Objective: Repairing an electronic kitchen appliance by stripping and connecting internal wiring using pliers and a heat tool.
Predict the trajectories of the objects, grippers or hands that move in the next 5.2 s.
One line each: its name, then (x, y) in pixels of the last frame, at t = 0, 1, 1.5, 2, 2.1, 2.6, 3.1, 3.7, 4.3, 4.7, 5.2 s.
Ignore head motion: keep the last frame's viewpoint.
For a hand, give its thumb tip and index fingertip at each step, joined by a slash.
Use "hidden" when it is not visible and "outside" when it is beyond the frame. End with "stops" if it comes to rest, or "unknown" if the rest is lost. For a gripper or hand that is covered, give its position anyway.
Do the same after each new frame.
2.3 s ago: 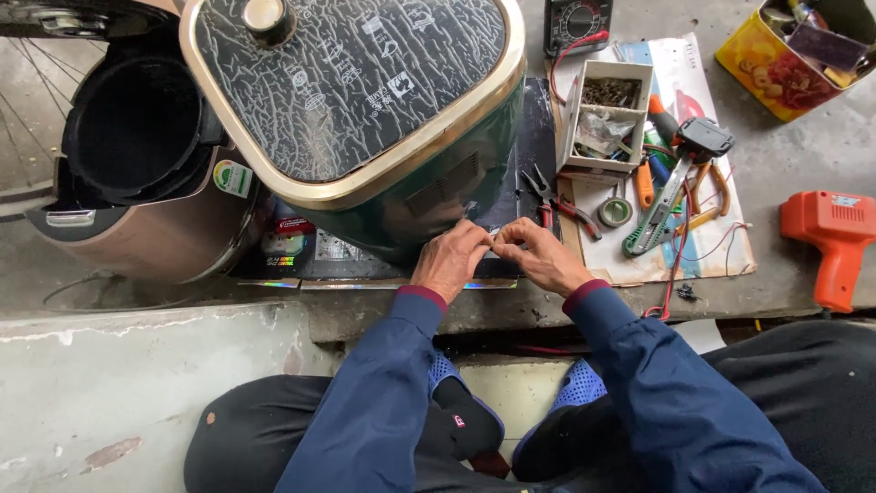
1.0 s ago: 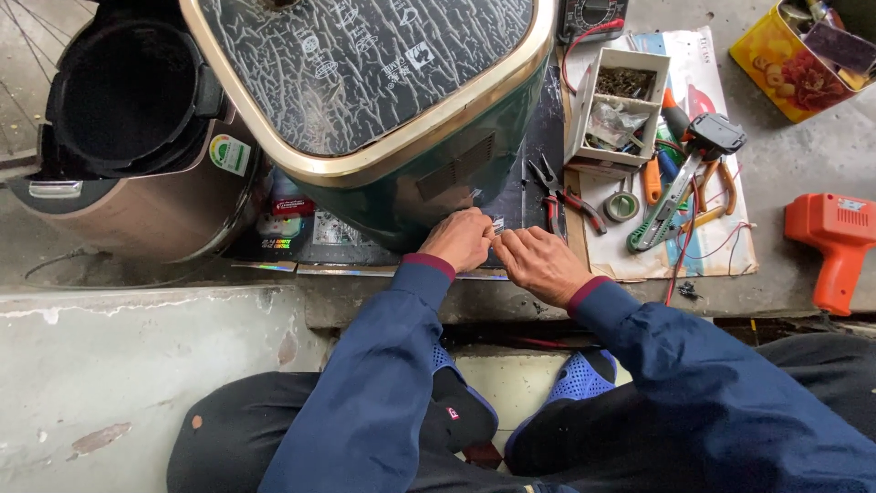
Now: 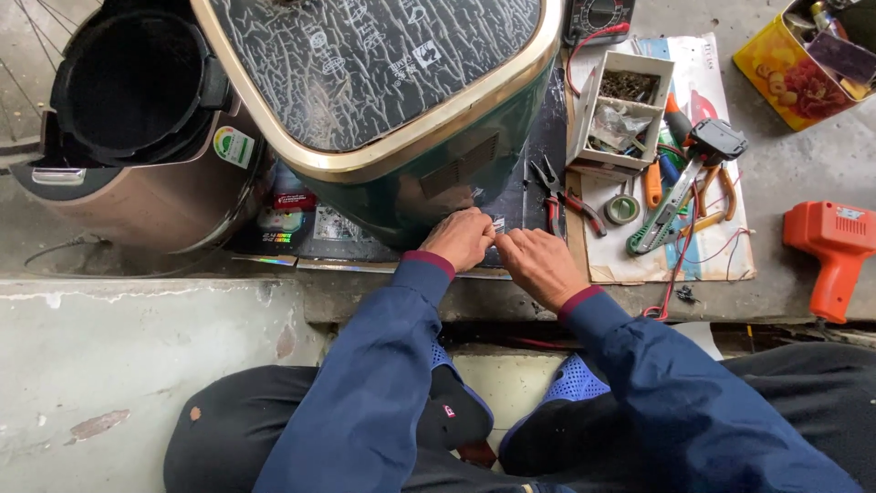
black power cord: (493, 237) (485, 237) (492, 243) (520, 267) (521, 268) (525, 268) (493, 244) (493, 238) (491, 237) (494, 238) (501, 241)

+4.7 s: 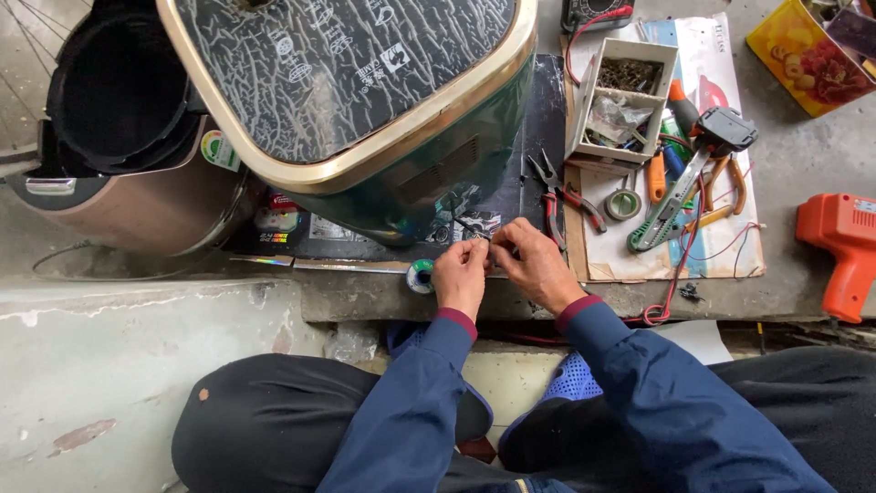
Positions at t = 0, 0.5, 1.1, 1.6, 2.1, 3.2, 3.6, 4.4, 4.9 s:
black power cord: (489, 238) (495, 242) (500, 251) (503, 251) (491, 258) (508, 248) (500, 242) stops
left hand: (486, 244)/(484, 244) (487, 240)/(484, 241) (477, 230)/(482, 229) (475, 230)/(481, 229) (473, 252)/(469, 250) (486, 234)/(485, 238) stops

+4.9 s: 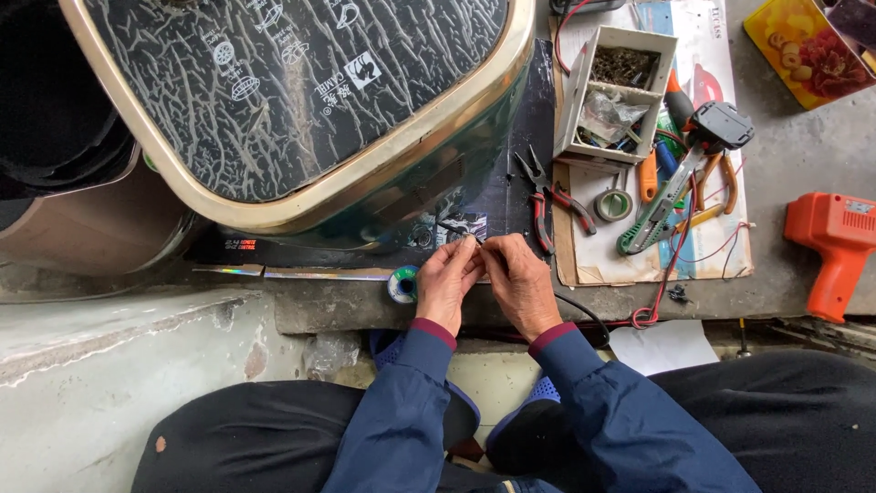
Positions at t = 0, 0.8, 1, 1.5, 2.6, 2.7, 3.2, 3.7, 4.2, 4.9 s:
left hand: (475, 237)/(472, 241) (466, 239)/(466, 241) (466, 254)/(465, 238) (470, 245)/(473, 244) (472, 240)/(466, 242) (470, 238)/(467, 241) (474, 235)/(471, 233) (476, 230)/(470, 232) (468, 258)/(462, 220) (477, 240)/(476, 238)

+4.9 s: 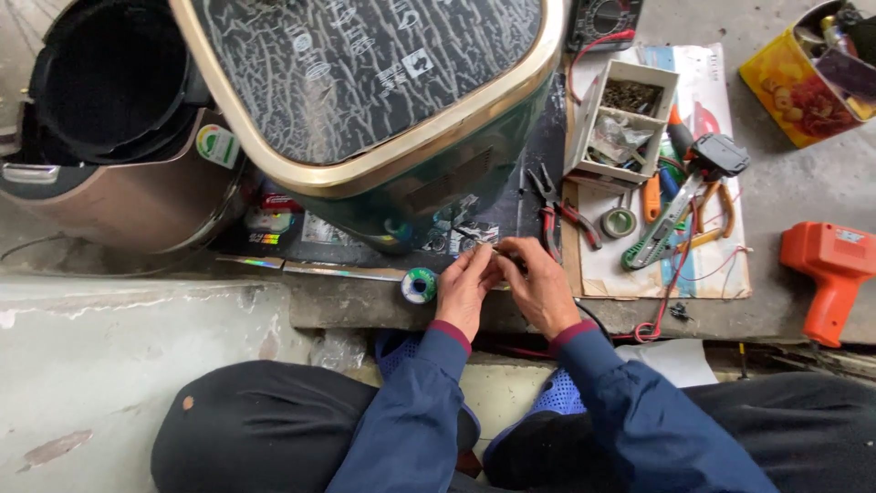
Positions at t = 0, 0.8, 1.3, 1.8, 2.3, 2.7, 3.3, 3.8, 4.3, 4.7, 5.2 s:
left hand: (492, 247)/(491, 246) (474, 245)/(478, 241) (491, 241)/(493, 239) (491, 249)/(488, 249) (483, 243)/(489, 236) (487, 247)/(491, 239) stops
right hand: (499, 261)/(499, 246) (514, 255)/(515, 242) (506, 284)/(511, 261) (511, 269)/(511, 262) (505, 265)/(509, 254) (506, 257)/(504, 259) (506, 257)/(505, 258) (503, 258)/(502, 261) (505, 259)/(503, 258) stops

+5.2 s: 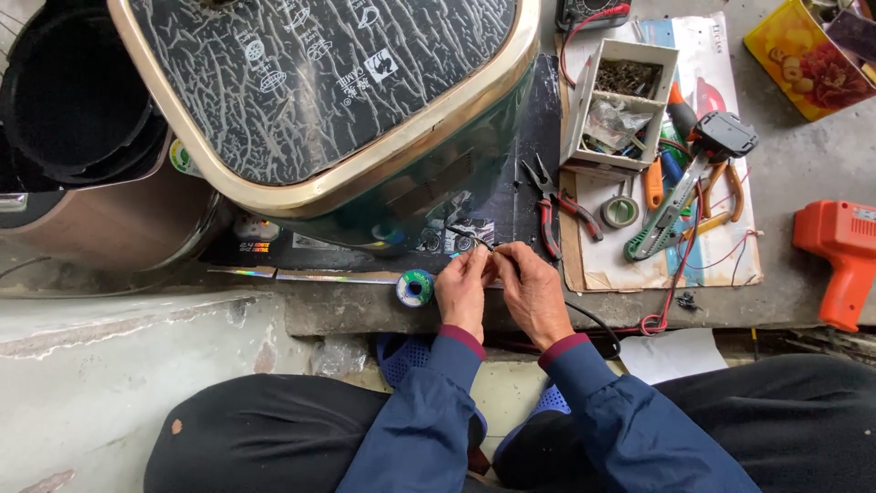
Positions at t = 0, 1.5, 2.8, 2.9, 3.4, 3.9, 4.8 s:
orange soldering gun: (840, 246) (840, 246) (748, 60) (732, 57) (706, 61) outside (624, 333)
black power cord: (498, 252) (539, 272) (521, 265) (518, 262) (520, 249) (505, 251) (505, 251)
green spool of solder wire: (415, 288) (415, 288) (415, 288) (415, 288) (415, 288) (385, 347) (399, 315)
left hand: (484, 247)/(481, 249) (478, 244)/(481, 247) (472, 237)/(487, 235) (475, 237)/(487, 234) (483, 244)/(494, 240) (389, 369)/(373, 347) (447, 301)/(446, 284)
right hand: (498, 258)/(494, 256) outside (687, 108)/(691, 112) (676, 104)/(681, 113) (658, 109)/(684, 87) (780, 180)/(824, 158) (546, 333)/(550, 345)

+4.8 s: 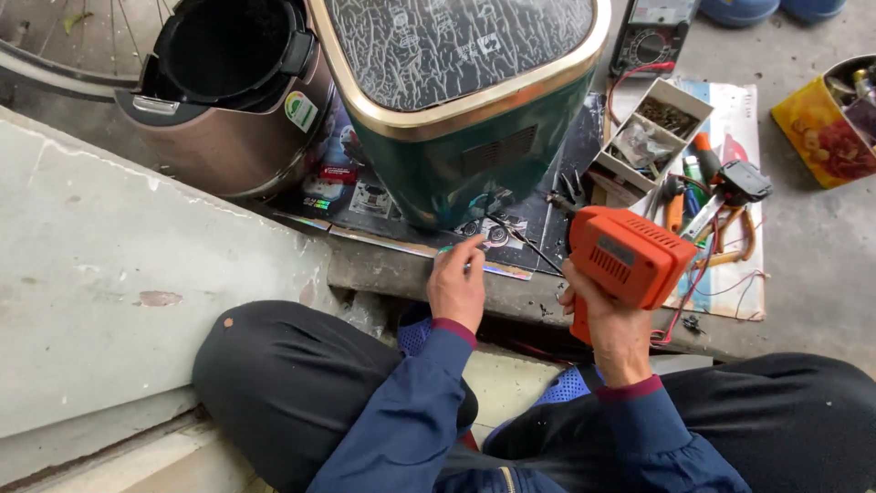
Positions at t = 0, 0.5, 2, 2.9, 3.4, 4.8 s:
orange soldering gun: (627, 263) (616, 267) (580, 267) (589, 264) (588, 278) (580, 272)
green spool of solder wire: (442, 257) (433, 249) (461, 251) (462, 251) hidden (453, 248)
left hand: (482, 253)/(484, 238) (479, 248)/(476, 252) (521, 264)/(519, 256) (513, 265)/(513, 259) (498, 238)/(493, 239) (498, 244)/(494, 247)
right hand: (567, 259)/(568, 271) (559, 268)/(564, 272) (538, 261)/(545, 254) (549, 264)/(558, 248) (546, 279)/(547, 295) (537, 269)/(541, 288)

